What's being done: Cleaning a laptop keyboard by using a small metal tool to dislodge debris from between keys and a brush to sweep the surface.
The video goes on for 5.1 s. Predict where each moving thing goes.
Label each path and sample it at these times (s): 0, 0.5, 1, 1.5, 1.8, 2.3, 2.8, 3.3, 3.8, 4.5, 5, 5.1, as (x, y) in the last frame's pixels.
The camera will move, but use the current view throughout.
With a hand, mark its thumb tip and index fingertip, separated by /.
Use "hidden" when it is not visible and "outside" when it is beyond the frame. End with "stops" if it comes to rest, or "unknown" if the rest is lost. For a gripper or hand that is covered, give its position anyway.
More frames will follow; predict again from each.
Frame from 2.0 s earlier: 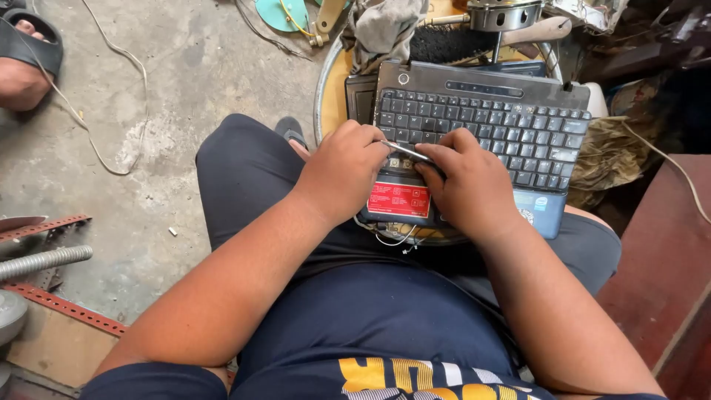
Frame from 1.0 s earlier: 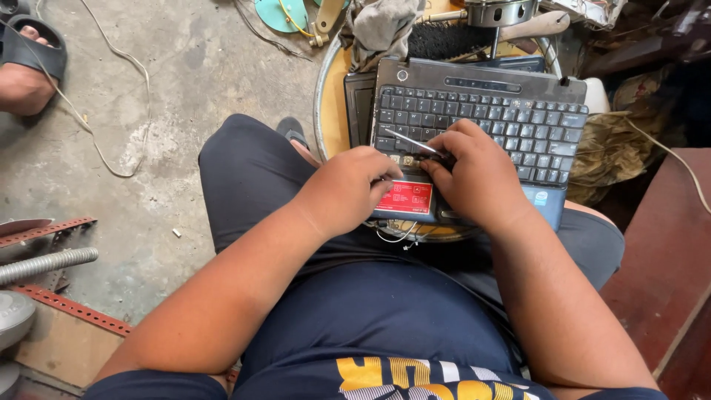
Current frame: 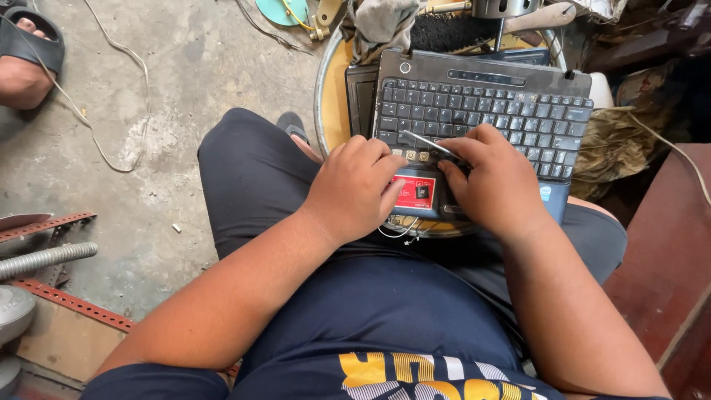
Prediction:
thin metal screwdriver: (434, 147) (424, 150) (424, 139) (419, 141) (414, 143) (407, 136) (425, 146) (431, 133) (427, 137) (426, 142) (429, 135) (429, 135)
left hand: (402, 175)/(400, 161) (421, 193)/(411, 177) (421, 181)/(410, 187) (407, 173)/(402, 166) (388, 158)/(384, 158) (391, 158)/(394, 153) (414, 157)/(410, 143) (399, 140)/(402, 131) (396, 139)/(398, 132) (396, 149)/(394, 137) stops
right hand: (446, 168)/(448, 149) (433, 166)/(439, 157) (432, 159)/(436, 151) (425, 166)/(436, 150) (429, 164)/(436, 152) (418, 156)/(423, 148) (431, 166)/(427, 152) (434, 159)/(434, 149) (435, 159)/(438, 151) (433, 166)/(438, 154) stops

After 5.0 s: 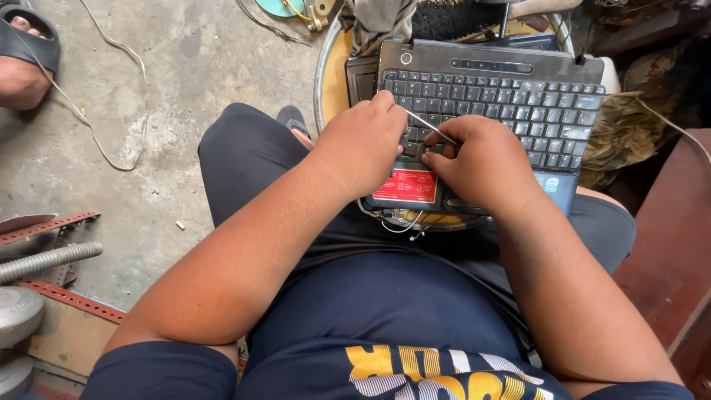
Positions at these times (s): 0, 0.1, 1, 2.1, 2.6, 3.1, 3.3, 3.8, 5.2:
thin metal screwdriver: (430, 127) (430, 127) (432, 128) (432, 147) (445, 141) (421, 125) (421, 126) (423, 145) (451, 150)
laptop base with keyboard and red sticker: (483, 127) (483, 127) (483, 127) (487, 123) (487, 121) (494, 123) stops
left hand: (396, 140)/(391, 126) (395, 140)/(392, 126) (396, 132)/(395, 128) (391, 174)/(388, 146) (402, 190)/(386, 138) (394, 176)/(391, 148) (393, 177)/(392, 153) (391, 175)/(399, 163) (391, 174)/(400, 164)
right hand: (435, 164)/(436, 147) (435, 164)/(435, 147) (433, 163)/(435, 146) (432, 174)/(434, 167) (434, 163)/(443, 154) (419, 157)/(433, 148) (422, 158)/(431, 153) (430, 173)/(430, 167) (452, 179)/(465, 162)

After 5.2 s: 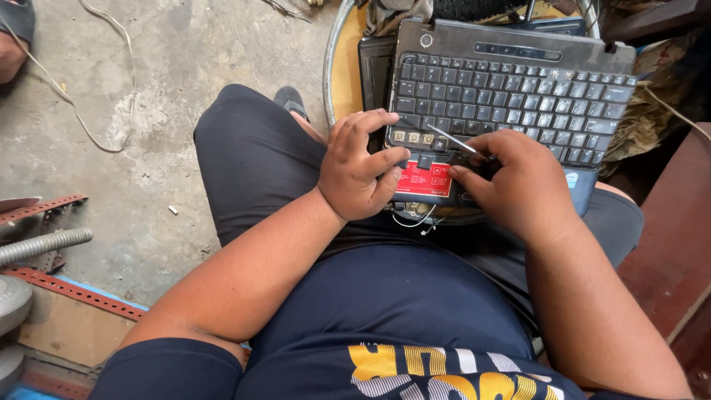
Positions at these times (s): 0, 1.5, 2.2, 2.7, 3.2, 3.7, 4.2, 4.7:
thin metal screwdriver: (459, 142) (441, 124) (446, 121) (440, 114) (446, 133) (457, 137) (458, 141) (429, 155)
black keycap with logo: (440, 144) (440, 143) hidden hidden (438, 157) (439, 157) (433, 165) (431, 164)
left hand: (398, 166)/(407, 156) (395, 164)/(409, 153) (394, 164)/(412, 153) (397, 166)/(411, 154) (403, 165)/(413, 153) (406, 160)/(411, 150) (416, 164)/(423, 145) (420, 162)/(416, 156)
right hand: (458, 172)/(472, 155) (447, 159)/(453, 141) (442, 147)/(457, 140) (441, 146)/(447, 140) (453, 159)/(452, 150) (454, 163)/(453, 153) (452, 167)/(458, 152) (434, 175)/(439, 156)

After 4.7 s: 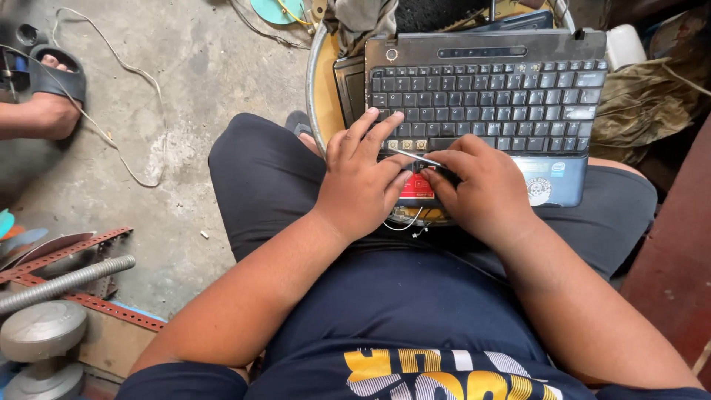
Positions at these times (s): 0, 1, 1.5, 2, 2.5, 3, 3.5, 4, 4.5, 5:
thin metal screwdriver: (421, 159) (403, 198) (412, 197) (405, 181) (406, 181) (407, 187) (407, 186) (402, 185) (409, 182) (409, 181)
black keycap: hidden hidden (403, 169) (396, 176) (390, 182) hidden hidden hidden hidden hidden
black keycap with logo: (420, 168) (420, 177) (420, 182) (408, 179) (407, 185) hidden hidden hidden hidden hidden
left hand: (409, 167)/(405, 162) (403, 206)/(402, 168) (384, 196)/(399, 174) (390, 190)/(393, 167) (370, 186)/(379, 171) (380, 184)/(384, 178) (390, 188)/(385, 182) (392, 194)/(384, 186) (381, 187)/(374, 184) (386, 190)/(381, 187)
right hand: (428, 178)/(433, 159) (412, 187)/(405, 165) (424, 200)/(415, 173) (414, 195)/(412, 172) (416, 196)/(412, 173) (419, 198)/(414, 176) (421, 198)/(416, 181) (416, 200)/(407, 178) (418, 196)/(415, 180) (420, 195)/(417, 177)

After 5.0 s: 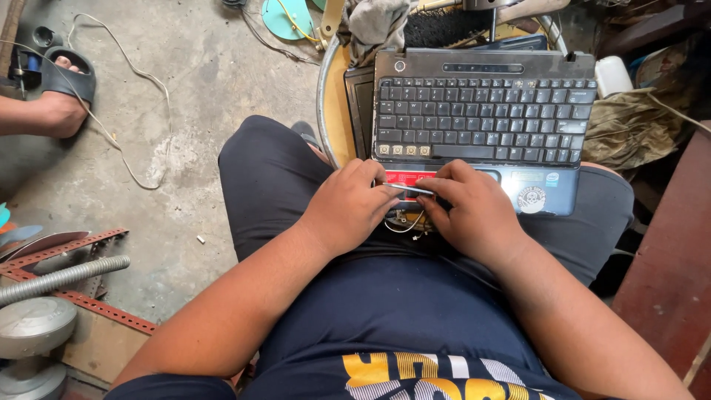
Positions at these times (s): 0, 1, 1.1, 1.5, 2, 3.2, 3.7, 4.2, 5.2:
thin metal screwdriver: (416, 190) (413, 193) (414, 191) (448, 162) (458, 158) (454, 154) (450, 155) (457, 155) (465, 127)
left hand: (394, 197)/(389, 194) (393, 198)/(389, 189) (395, 199)/(387, 192) (406, 184)/(405, 155) (416, 143)/(420, 135) (417, 145)/(417, 149) (417, 146)/(417, 145) (418, 144)/(416, 145) (433, 166)/(440, 156)
right hand: (426, 204)/(424, 186) (422, 205)/(418, 189) (422, 207)/(419, 189) (457, 180)/(447, 162) (473, 169)/(476, 157) (470, 163)/(465, 153) (466, 166)/(463, 158) (472, 168)/(470, 157) (457, 161)/(450, 165)

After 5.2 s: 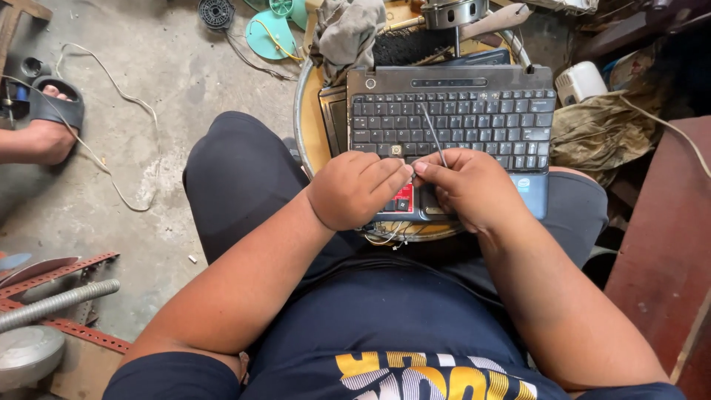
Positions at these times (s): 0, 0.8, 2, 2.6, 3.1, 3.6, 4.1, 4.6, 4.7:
thin metal screwdriver: (435, 138) (420, 175) (441, 147) (422, 163) (420, 162) (418, 161) (418, 168) (421, 158) (420, 158)
black keycap: (412, 176) (418, 192) (411, 195) stops
left hand: (404, 176)/(411, 165) (375, 154)/(377, 150) (379, 156)/(381, 150) (382, 152)/(383, 150) (380, 159)/(378, 164) (382, 161)/(378, 160) (390, 156)/(389, 152) (386, 152)/(387, 142) (384, 151)/(386, 141)
right hand: (430, 170)/(424, 175) (432, 190)/(435, 186) (457, 158)/(457, 156) (436, 171)/(442, 166) stops

